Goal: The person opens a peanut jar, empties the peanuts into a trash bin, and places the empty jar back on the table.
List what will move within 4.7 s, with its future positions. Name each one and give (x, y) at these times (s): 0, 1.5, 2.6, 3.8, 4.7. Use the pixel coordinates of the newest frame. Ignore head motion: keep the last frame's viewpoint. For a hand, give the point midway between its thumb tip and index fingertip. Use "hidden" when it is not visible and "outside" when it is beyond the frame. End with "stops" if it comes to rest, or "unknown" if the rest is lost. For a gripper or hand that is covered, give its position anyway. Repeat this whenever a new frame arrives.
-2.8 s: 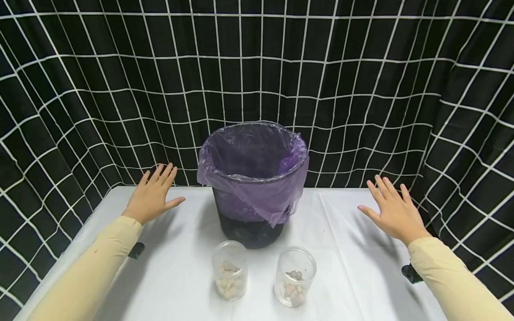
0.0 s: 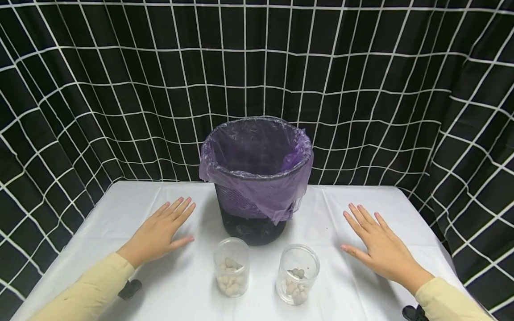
left hand: (210, 215) (221, 236) (221, 250) (230, 250) (240, 257)
right hand: (346, 223) (331, 240) (299, 247) (256, 250) (252, 242)

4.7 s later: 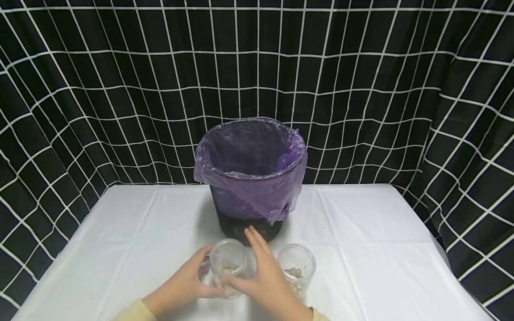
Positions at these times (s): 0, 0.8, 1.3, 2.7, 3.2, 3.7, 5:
clear plastic jar of peanuts with lid: (229, 267) (229, 266) (229, 266) (242, 247) (250, 239) (256, 234) (264, 233)
left hand: (237, 258) (241, 260) (243, 258) (256, 241) (260, 233) (263, 231) (271, 230)
right hand: (248, 243) (245, 246) (243, 247) (257, 231) (266, 224) (274, 220) (286, 218)

